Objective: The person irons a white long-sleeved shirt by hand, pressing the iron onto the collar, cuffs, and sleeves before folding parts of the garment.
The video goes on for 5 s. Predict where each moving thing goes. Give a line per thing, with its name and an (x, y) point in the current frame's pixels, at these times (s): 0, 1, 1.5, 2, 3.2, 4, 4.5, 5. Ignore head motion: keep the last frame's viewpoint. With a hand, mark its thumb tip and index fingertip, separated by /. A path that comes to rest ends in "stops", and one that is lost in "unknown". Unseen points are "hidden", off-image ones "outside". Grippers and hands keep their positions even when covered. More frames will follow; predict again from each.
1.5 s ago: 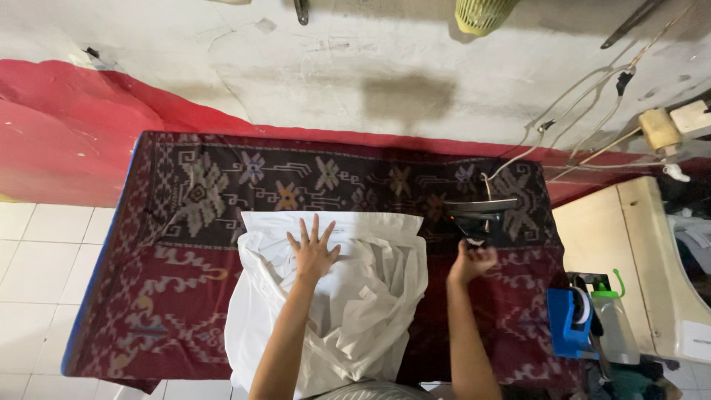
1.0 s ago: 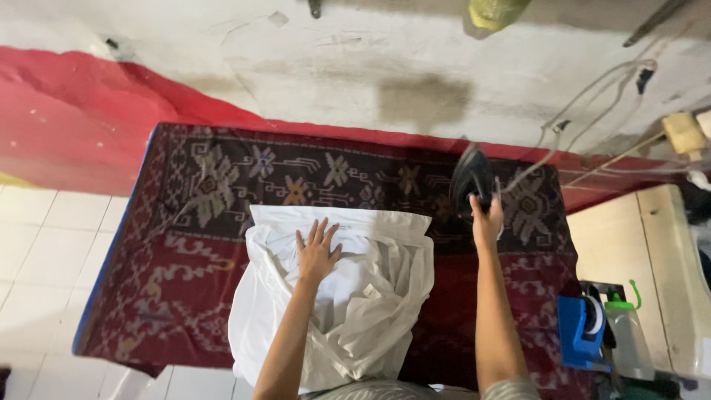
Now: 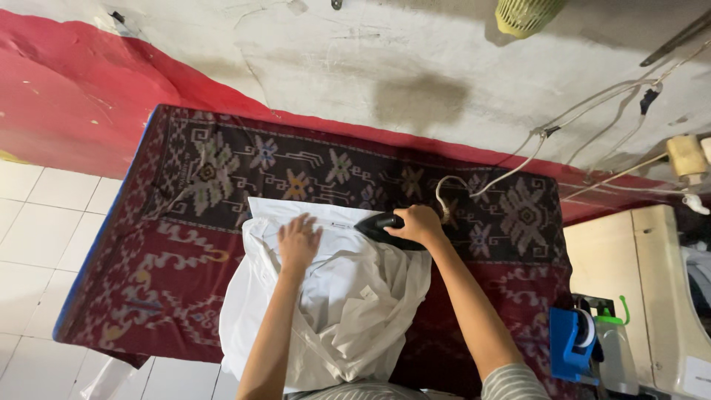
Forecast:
black corded iron: (392, 230) (382, 221) (382, 218) (374, 216) (338, 223) (311, 221) (300, 216) (285, 211)
left hand: (320, 231)/(313, 219) (252, 212)/(252, 212) (253, 211)/(252, 211) (254, 207)/(254, 215) (251, 210)/(250, 208) (246, 212)/(244, 211) (241, 212)/(241, 213) (244, 236)/(248, 241)
right hand: (386, 229)/(399, 220) (374, 217)/(389, 206) (391, 225)/(394, 200) (368, 216)/(386, 200) (331, 219)/(351, 211) (303, 220)/(323, 210) (289, 214)/(311, 204) (272, 207)/(294, 197)

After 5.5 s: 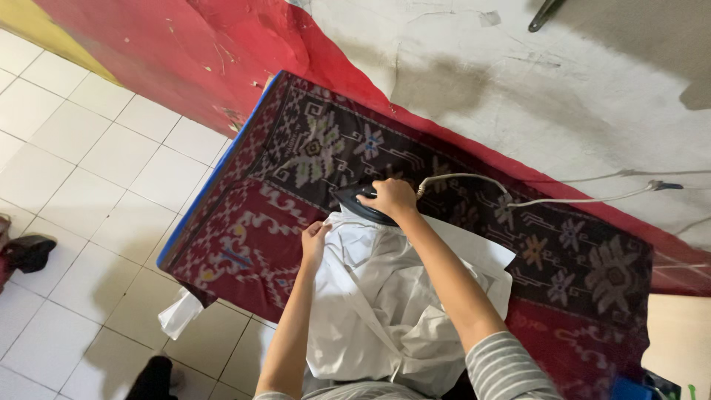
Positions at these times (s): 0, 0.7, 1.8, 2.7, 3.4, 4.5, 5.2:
black corded iron: (370, 203) (354, 205) (361, 207) (396, 215) (502, 262) (447, 233) (481, 249)
left hand: (330, 224)/(331, 230) (329, 226)/(331, 231) (326, 221)/(329, 232) (329, 221)/(330, 221) (343, 214)/(338, 212) (332, 218)/(327, 218) (339, 219)/(333, 220)
right hand: (359, 201)/(380, 196) (343, 200)/(365, 193) (346, 203)/(367, 197) (385, 209)/(407, 207) (495, 259)/(511, 250) (438, 227)/(456, 219) (473, 245)/(489, 235)

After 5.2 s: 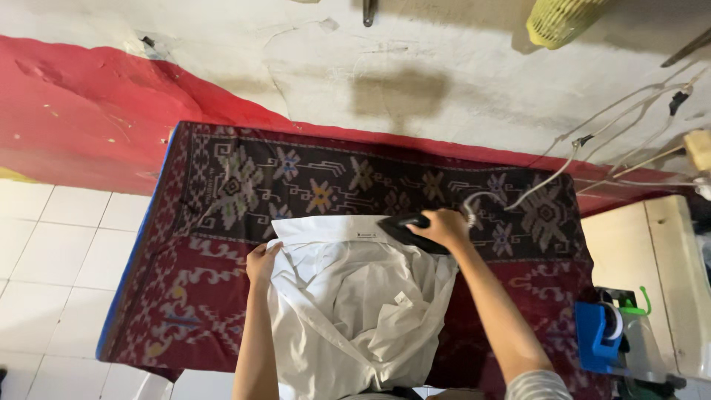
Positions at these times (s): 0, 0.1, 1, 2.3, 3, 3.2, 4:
black corded iron: (414, 231) (388, 228) (461, 237) (484, 211) stops
white long-sleeved shirt: (355, 303) (355, 303) (359, 301) (362, 307) (353, 321) (355, 317) (364, 311)
left hand: (280, 245)/(276, 246) (270, 237)/(271, 242) (296, 237)/(273, 231) (292, 244)/(292, 234) (278, 252)/(274, 247) (283, 241)/(279, 242) (316, 231)/(316, 223)
right hand: (410, 228)/(423, 214) (381, 223)/(394, 207) (458, 220)/(476, 215) (442, 243)/(446, 231) (469, 265)/(473, 261) (470, 258)/(474, 255) (444, 247)/(448, 237)

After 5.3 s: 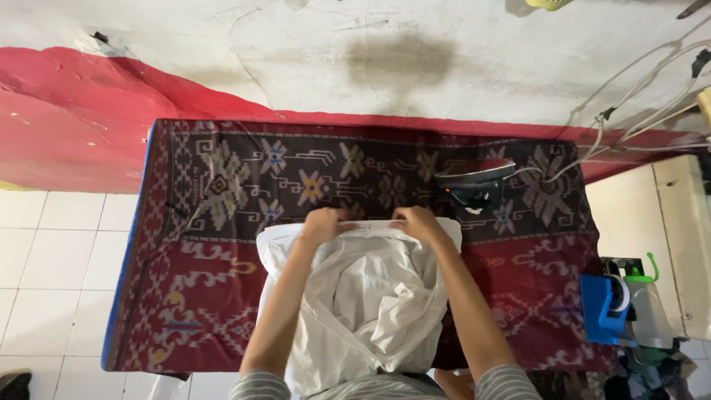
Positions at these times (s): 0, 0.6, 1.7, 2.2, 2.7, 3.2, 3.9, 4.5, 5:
black corded iron: (475, 184) (475, 184) (475, 184) (475, 184) (475, 184) (481, 186) (409, 218) (418, 219) (409, 215)
left hand: (356, 227)/(343, 223) (294, 219)/(287, 217) (353, 214)/(351, 207) (359, 217)/(347, 211) (321, 216)/(308, 207) (400, 246)/(399, 222) (342, 235)/(339, 217) (336, 238)/(335, 218) (335, 238)/(331, 217)
right hand: (391, 228)/(397, 223) (448, 215)/(450, 212) (394, 220)/(399, 206) (385, 218)/(392, 212) (440, 214)/(449, 211) (476, 203)/(487, 196) (400, 213)/(416, 199) (416, 215)/(429, 202) (405, 209)/(416, 194)

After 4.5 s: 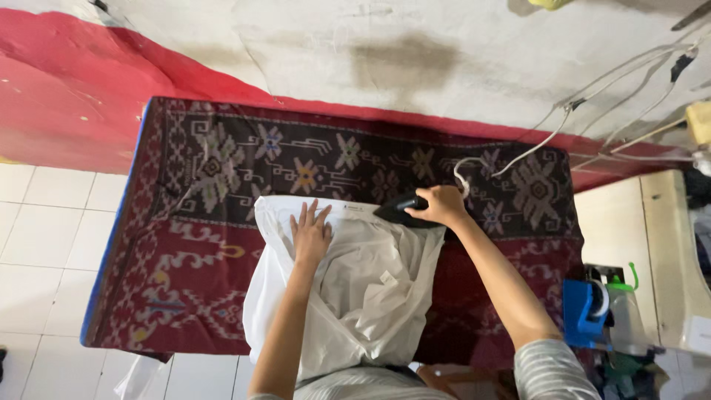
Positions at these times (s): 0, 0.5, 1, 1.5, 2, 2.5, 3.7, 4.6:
black corded iron: (410, 211) (401, 207) (368, 207) (342, 207) (335, 204) (307, 205) (274, 202) (387, 206)
left hand: (328, 227)/(329, 207) (327, 227)/(324, 206) (277, 216)/(259, 205) (253, 203)/(248, 209) (258, 205)/(254, 210) (255, 208)/(248, 210) (245, 219)/(250, 224) (249, 213)/(250, 219)
right hand: (408, 208)/(422, 197) (398, 202)/(410, 188) (361, 204)/(377, 191) (338, 203)/(352, 188) (333, 202)/(347, 189) (305, 205)/(320, 192) (267, 197)/(284, 184) (385, 197)/(402, 185)

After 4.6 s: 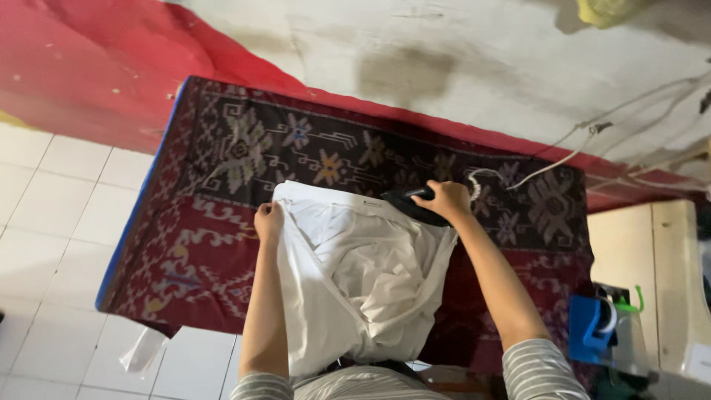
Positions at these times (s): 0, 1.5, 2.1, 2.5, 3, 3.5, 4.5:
black corded iron: (418, 206) (329, 191) (499, 238) (523, 183) (495, 181) (495, 187) (495, 187)
white long-sleeved shirt: (359, 278) (363, 276) (357, 281) (382, 285) (385, 287) (392, 294) (375, 310)
left hand: (276, 199)/(275, 205) (277, 203)/(275, 207) (310, 200)/(294, 201) (363, 226)/(357, 219) (354, 241)/(340, 231) (379, 289)/(384, 271) (367, 265)/(366, 260)
right hand: (414, 198)/(431, 187) (324, 188)/(340, 178) (492, 228)/(506, 225) (555, 183)/(539, 183) (522, 187)/(506, 184) (401, 225)/(378, 230) (414, 258)/(417, 233)

